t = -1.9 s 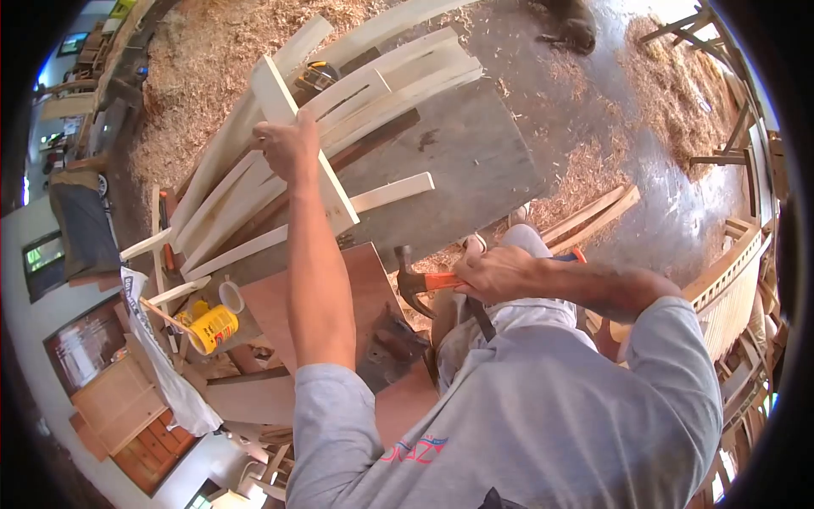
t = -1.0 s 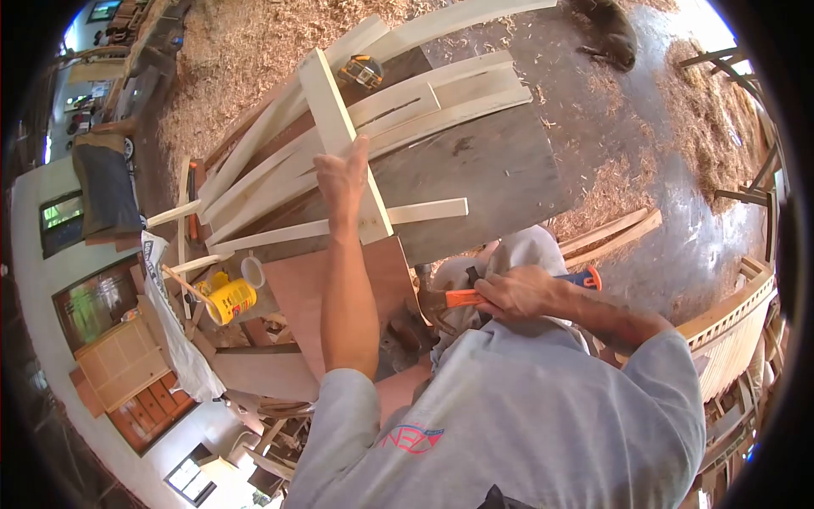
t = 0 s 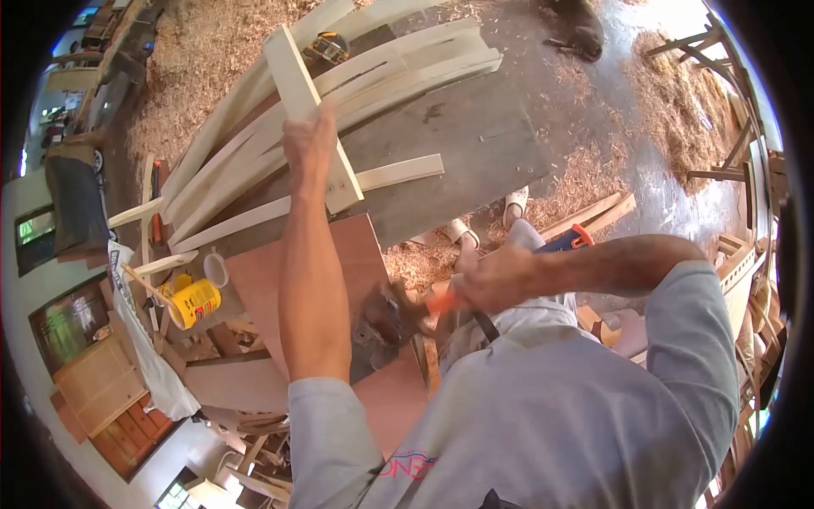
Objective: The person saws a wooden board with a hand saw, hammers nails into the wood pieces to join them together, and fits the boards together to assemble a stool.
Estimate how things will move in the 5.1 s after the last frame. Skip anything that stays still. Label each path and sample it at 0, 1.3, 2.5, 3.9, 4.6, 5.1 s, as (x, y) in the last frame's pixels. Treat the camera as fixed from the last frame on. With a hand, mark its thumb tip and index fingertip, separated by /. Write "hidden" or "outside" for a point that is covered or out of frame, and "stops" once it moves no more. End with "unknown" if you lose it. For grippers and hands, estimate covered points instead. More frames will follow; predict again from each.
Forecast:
claw hammer with orange and blue handle: (445, 302) (430, 230) (560, 192) (537, 51) (446, 213) (466, 295)
left hand: (330, 104)/(310, 127) (341, 114)/(315, 129) (313, 199)/(300, 216) (336, 107)/(300, 132) (331, 94)/(323, 124) (333, 96)/(319, 118)
right hand: (472, 296)/(476, 281) (454, 234)/(454, 225) (578, 200)/(579, 189) (558, 45)/(557, 42) (469, 221)/(474, 204) (481, 287)/(485, 270)

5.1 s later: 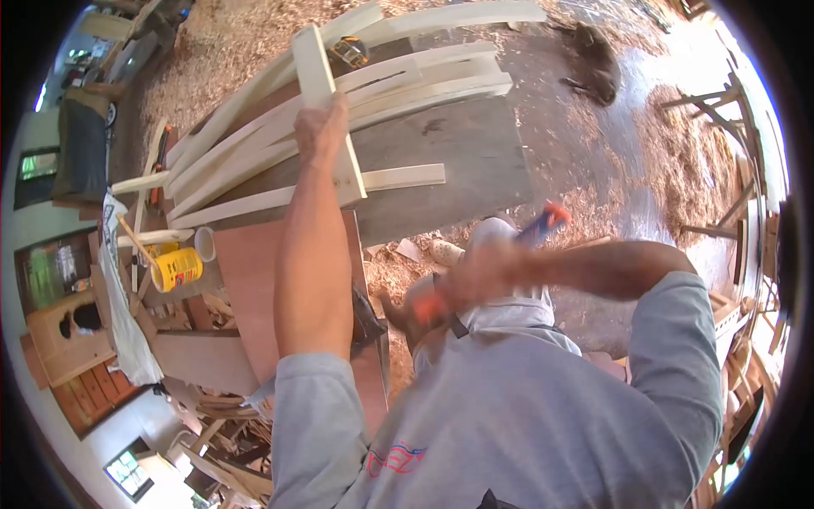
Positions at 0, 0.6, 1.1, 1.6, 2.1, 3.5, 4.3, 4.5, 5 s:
claw hammer with orange and blue handle: (435, 304) (412, 226) (412, 229) (427, 211) (420, 223) (533, 215) (521, 254) (513, 249) (510, 235)
left hand: (343, 96)/(328, 114) (348, 84)/(333, 109) (352, 88)/(333, 111) (357, 97)/(338, 115) (352, 100)/(333, 116) (321, 220)/(329, 202) (319, 213)/(320, 202) (319, 207)/(322, 201) (331, 204)/(325, 201)
right hand: (451, 299)/(458, 284) (428, 236)/(447, 233) (426, 228)/(440, 218) (454, 248)/(455, 244) (452, 286)/(459, 277) (549, 224)/(561, 213) (534, 267)/(553, 256) (526, 263)/(545, 253) (526, 247)/(541, 235)

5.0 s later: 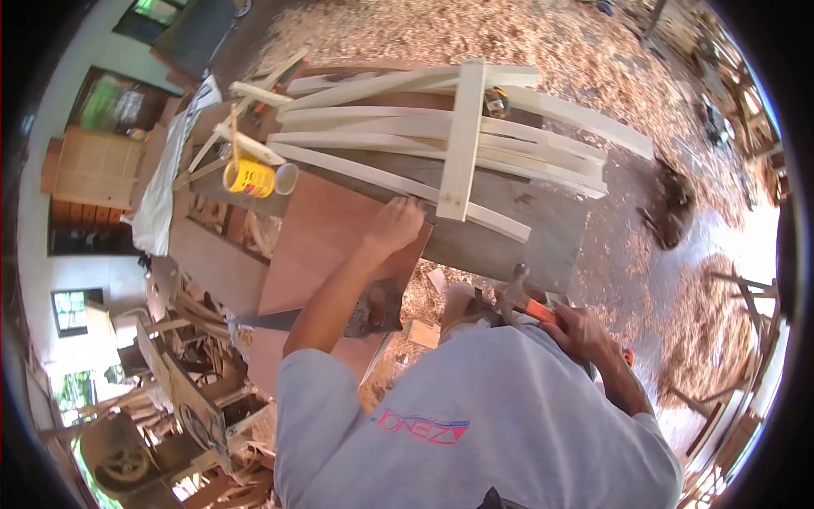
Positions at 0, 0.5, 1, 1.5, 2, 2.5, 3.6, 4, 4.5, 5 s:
claw hammer with orange and blue handle: (538, 310) (554, 305) (557, 275) (518, 171) (512, 192) (534, 177) (475, 308) (438, 362) (489, 258) (458, 305)
left hand: (419, 211)/(415, 206) (446, 190)/(448, 180) (457, 186)/(461, 183) (461, 186)/(463, 182) (461, 191)/(463, 188) (460, 199)/(461, 195) (489, 134)/(443, 122) (474, 130)/(466, 123) (487, 137)/(455, 123) (489, 135)/(452, 124)
right hand: (545, 325)/(559, 324) (559, 321)/(565, 308) (561, 292)/(563, 288) (531, 192)/(533, 189) (525, 201)/(526, 200) (537, 201)/(542, 199) (490, 318)/(502, 308) (470, 339)/(482, 336) (473, 314)/(484, 310) (476, 314)/(485, 312)

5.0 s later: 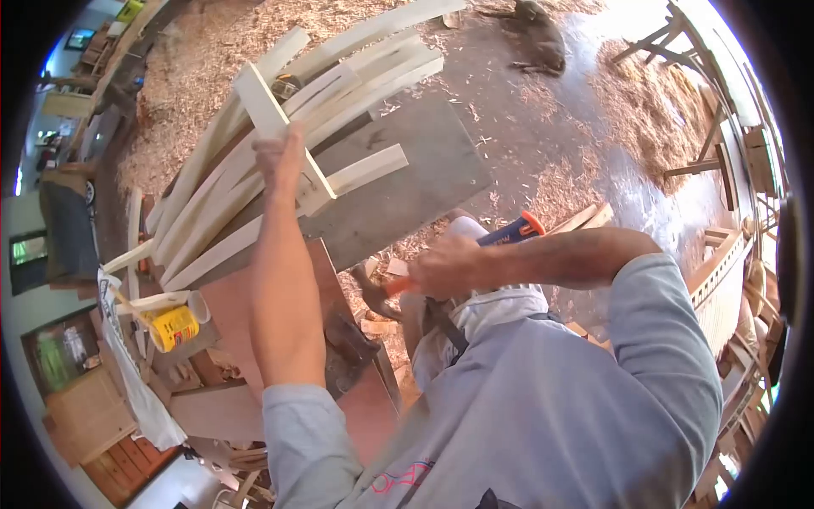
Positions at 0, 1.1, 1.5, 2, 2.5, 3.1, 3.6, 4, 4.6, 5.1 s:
claw hammer with orange and blue handle: (401, 285) (451, 219) (427, 128) (410, 127) (390, 91) (333, 10) outside outside outside (309, 13)
pale wooden frame with crosspiece: (284, 137) (295, 151) (287, 137) (285, 134) (259, 128) (221, 120) (212, 113) (203, 104) (192, 100) (218, 114)
left hand: (293, 122)/(263, 144) (260, 68)/(246, 70) (198, 269)/(199, 282) (219, 232)/(229, 236) (194, 229)/(198, 233) (155, 216)/(161, 222) (150, 214)/(155, 218) (143, 206)/(149, 210) (176, 66)/(191, 82) (239, 74)/(249, 85)
right hand: (423, 279)/(432, 268) (455, 231)/(467, 214) (425, 167)/(423, 134) (404, 158)/(400, 135) (378, 134)/(375, 109) (307, 74)/(335, 46) (276, 49)/(312, 22) (256, 25)/(288, 8) (257, 24)/(290, 13) (277, 52)/(302, 39)

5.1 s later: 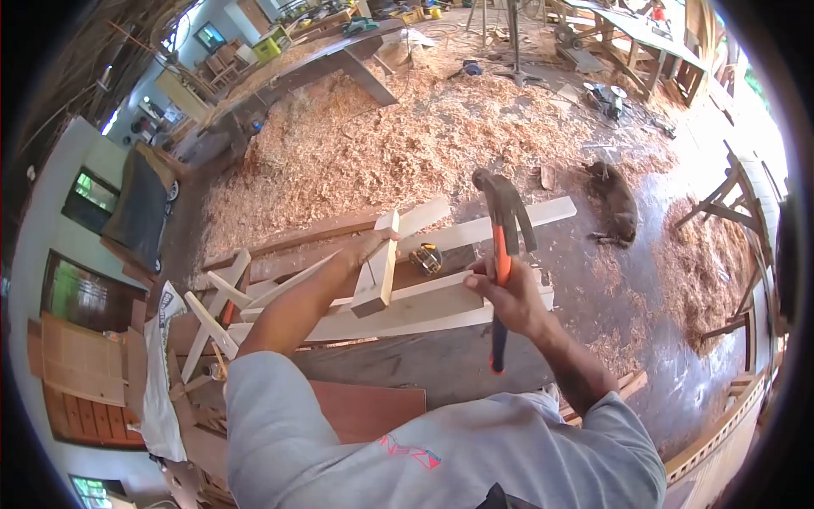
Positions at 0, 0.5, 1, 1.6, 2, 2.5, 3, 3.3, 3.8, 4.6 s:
claw hammer with orange and blue handle: (501, 257) (457, 404) (444, 378) (425, 445) (448, 385) (550, 371) (555, 364) (543, 359) (528, 352) (454, 207)
pale wooden frame with crosspiece: (378, 265) (404, 265) (391, 250) (384, 250) (386, 258) (398, 313) (402, 314) (406, 313) (410, 313) (417, 313)
left hand: (401, 232)/(401, 240) (412, 244)/(411, 247) (406, 240)/(404, 237) (403, 240)/(400, 241) (406, 242)/(395, 236) (420, 292)/(401, 280) (421, 309)/(395, 311) (422, 315)/(397, 315) (416, 319)/(396, 318) (378, 350)/(357, 345)
right hand: (471, 279)/(491, 277) (460, 417)/(476, 398) (442, 432)/(460, 413) (437, 427)/(452, 407) (454, 397)/(470, 384) (543, 380)/(552, 378) (553, 370)/(560, 369) (543, 368)/(552, 360) (529, 368)/(537, 370) (454, 228)/(458, 211)

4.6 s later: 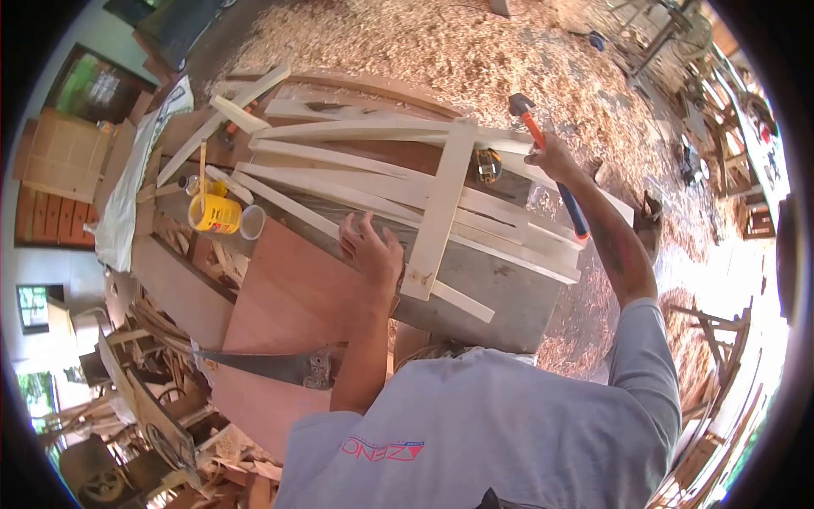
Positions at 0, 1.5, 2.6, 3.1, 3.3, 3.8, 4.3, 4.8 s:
claw hammer with orange and blue handle: (538, 137) (521, 128) (499, 321) (562, 355) (529, 284) (542, 287) (581, 291) (618, 321)
left hand: (385, 227)/(367, 210) (394, 231)/(392, 218) (459, 199)/(443, 167) (460, 197)/(441, 166) (464, 193)/(440, 157) (464, 203)/(439, 161) stops
right hand: (526, 156)/(539, 144) (520, 138)/(526, 131) (498, 343)/(488, 327) (502, 362)/(505, 349) (530, 318)/(509, 327) (520, 321)/(515, 329) (547, 315)/(531, 332) (533, 327)/(528, 336)

